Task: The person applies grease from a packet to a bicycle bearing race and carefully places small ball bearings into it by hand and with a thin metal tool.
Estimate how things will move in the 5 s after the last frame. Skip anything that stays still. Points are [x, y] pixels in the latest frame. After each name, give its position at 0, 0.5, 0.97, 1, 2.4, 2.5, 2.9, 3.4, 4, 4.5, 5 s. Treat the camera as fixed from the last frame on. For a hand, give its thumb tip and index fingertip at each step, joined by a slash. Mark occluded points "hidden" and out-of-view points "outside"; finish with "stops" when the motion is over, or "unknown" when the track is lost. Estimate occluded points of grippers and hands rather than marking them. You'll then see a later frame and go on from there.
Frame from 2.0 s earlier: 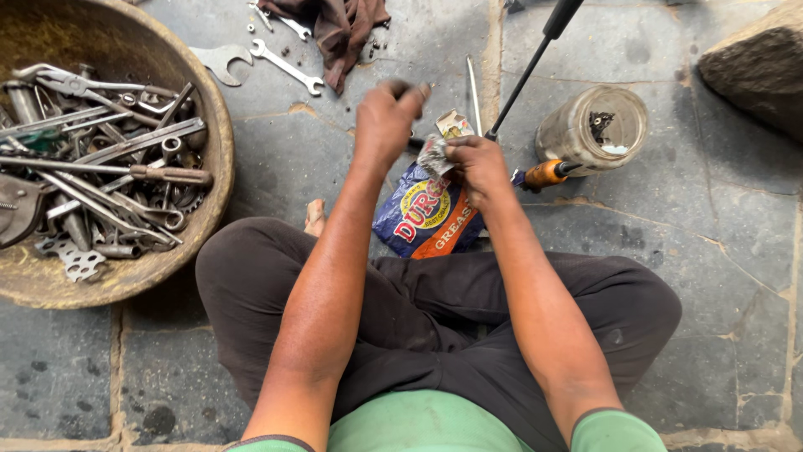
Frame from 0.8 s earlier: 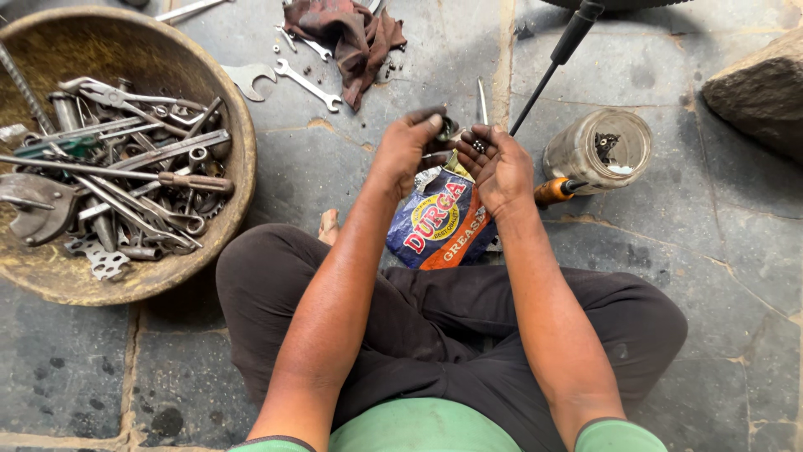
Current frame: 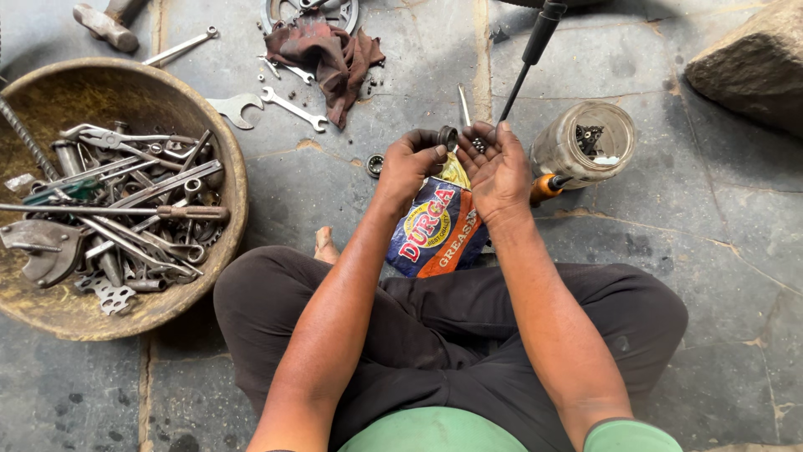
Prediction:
dark metal bearing cup: [448, 136] [456, 144] [456, 145] [456, 145] [452, 149] [452, 148] [455, 147] [458, 148] [461, 148] [448, 131] [443, 125]
handful of small steel ball bearings: [479, 144] [469, 154] hidden hidden [466, 155] [467, 156] hidden hidden hidden hidden hidden
left hand: [442, 148]/[443, 141] [452, 157]/[450, 147] [451, 155]/[452, 149] [451, 155]/[452, 149] [446, 148]/[445, 153] [446, 147]/[445, 151] [448, 149]/[449, 149] [445, 147]/[449, 148] [445, 146]/[451, 148] [431, 135]/[438, 131] [426, 134]/[434, 125]
right hand: [508, 126]/[479, 128] [506, 135]/[465, 131] [467, 150]/[469, 140] [466, 150]/[469, 140] [502, 135]/[465, 132] [496, 137]/[467, 133] [464, 146]/[466, 141] [470, 138]/[468, 138] [483, 132]/[471, 136] [477, 138]/[465, 129] [485, 133]/[473, 120]

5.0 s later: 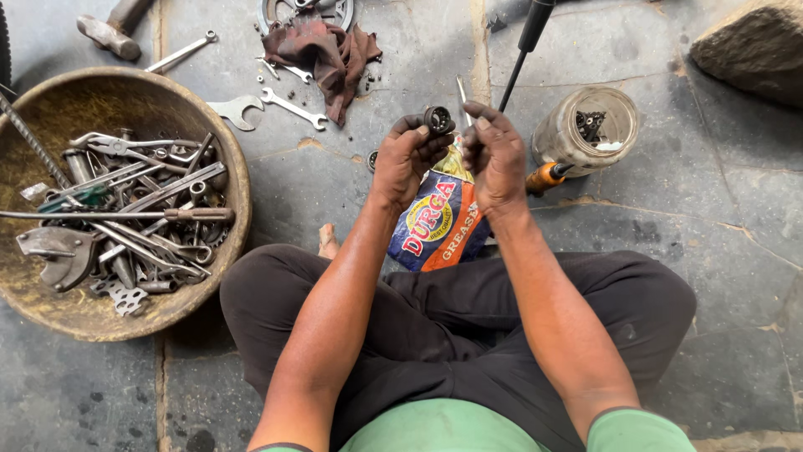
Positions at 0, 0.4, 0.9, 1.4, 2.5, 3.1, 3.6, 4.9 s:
dark metal bearing cup: [438, 121] [427, 124] [387, 107] [374, 123] hidden hidden hidden [432, 157]
small clear plastic packet of ball bearings: hidden hidden [414, 177] [456, 149] [456, 144] [399, 106] [412, 108] [453, 119]
left hand: [421, 131]/[429, 122] [405, 122]/[421, 118] [369, 107]/[375, 91] [363, 106]/[378, 108] [449, 133]/[459, 136] [379, 103]/[391, 105] [390, 104]/[402, 101] [429, 123]/[446, 125]
right hand: [478, 126]/[466, 114] [467, 135]/[458, 134] [416, 182]/[437, 182] [462, 148]/[467, 151] [466, 149]/[468, 146] [466, 140]/[466, 126] [464, 139]/[472, 130] [469, 114]/[470, 122]

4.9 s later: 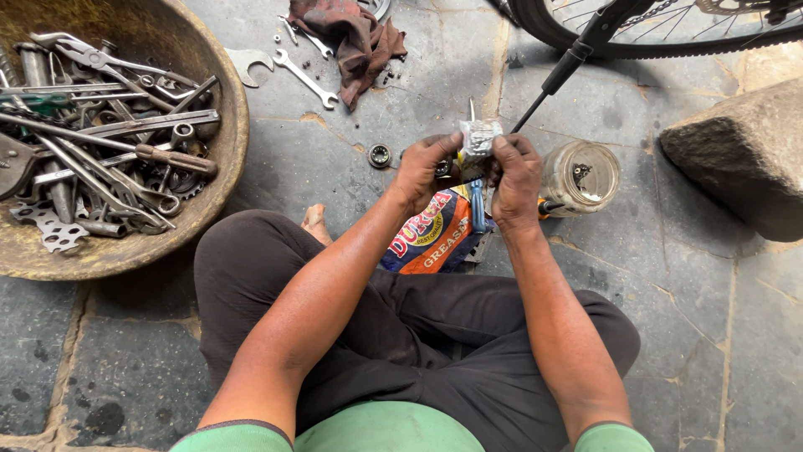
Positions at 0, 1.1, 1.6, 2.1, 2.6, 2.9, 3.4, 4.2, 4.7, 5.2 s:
small clear plastic packet of ball bearings: [478, 138] [472, 153] [467, 147] [478, 139] [466, 136] [463, 138] [466, 144] [461, 141] [463, 159] [456, 163]
small yellow and blue cardboard box: [474, 163] [474, 141] [466, 135] [481, 129] [461, 149] [460, 149] [462, 152] [458, 151] [463, 164] [455, 154]
left hand: [454, 134]/[462, 142] [457, 146]/[457, 141] [452, 141]/[453, 136] [473, 153]/[467, 135] [450, 143]/[459, 130] [448, 139]/[454, 135] [449, 132]/[458, 136] [447, 144]/[452, 141] [457, 159]/[461, 156] [446, 160]/[448, 158]
right hand: [499, 138]/[496, 146] [482, 144]/[482, 154] [469, 156]/[486, 144] [486, 145]/[478, 150] [472, 155]/[472, 138] [469, 160]/[469, 141] [472, 160]/[470, 144] [503, 143]/[493, 156] [473, 162]/[472, 159] [471, 159]/[469, 154]

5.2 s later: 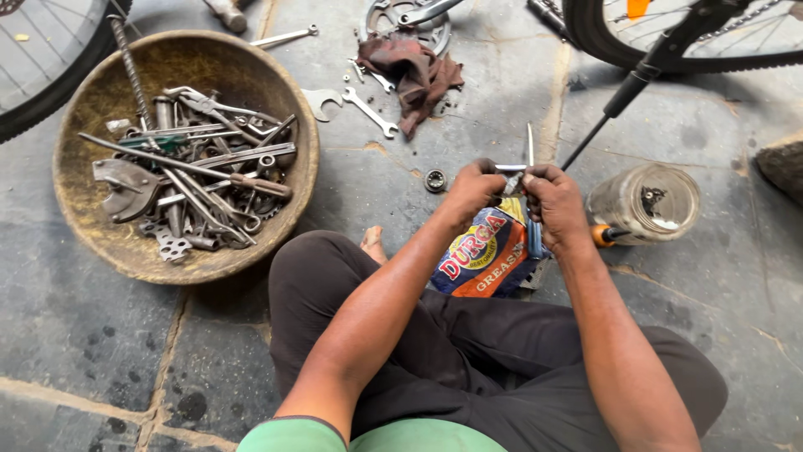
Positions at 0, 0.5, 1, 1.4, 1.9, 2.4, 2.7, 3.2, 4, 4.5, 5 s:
dark metal bearing cup: hidden hidden hidden hidden hidden hidden hidden hidden [421, 78] [430, 81] [423, 101]
small yellow and blue cardboard box: [511, 176] [523, 187] [505, 191] [520, 182] [535, 153] hidden hidden hidden hidden hidden hidden
left hand: [502, 181]/[505, 179] [510, 188]/[511, 188] [506, 189]/[506, 185] [508, 182]/[510, 178] [499, 149]/[492, 156] [478, 109]/[489, 112] [454, 74]/[470, 70] [422, 58]/[441, 55] [407, 58]/[425, 47] [415, 62]/[435, 52] [408, 81]/[424, 71]
right hand: [527, 179]/[525, 175] [527, 195]/[530, 187] [522, 192]/[521, 186] [531, 180]/[525, 181] [541, 155]/[536, 154] [537, 113]/[538, 107] [420, 95]/[428, 86] [392, 56]/[389, 51] [400, 55]/[399, 56] [395, 58]/[395, 56] [530, 61]/[527, 52]

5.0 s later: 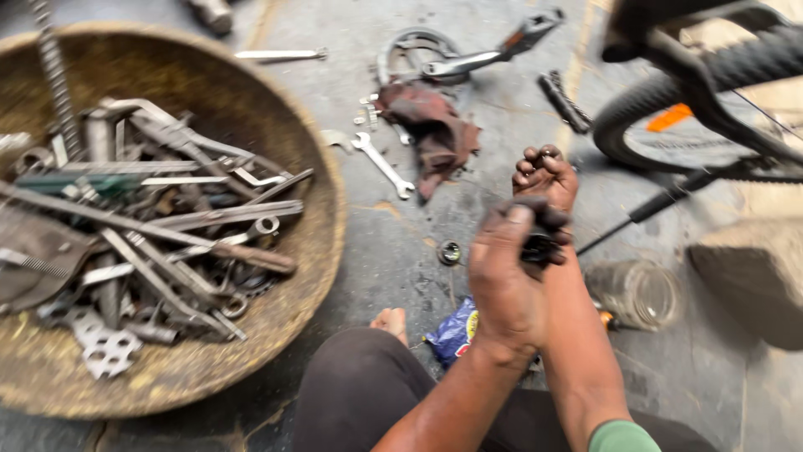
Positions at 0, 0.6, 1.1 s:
dark metal bearing cup: [538, 245] [549, 264] hidden
left hand: [520, 212]/[541, 205] [538, 234]/[554, 235] [543, 257]/[549, 262]
right hand: [550, 160]/[548, 150] [549, 138]/[552, 138] [533, 130]/[533, 132]

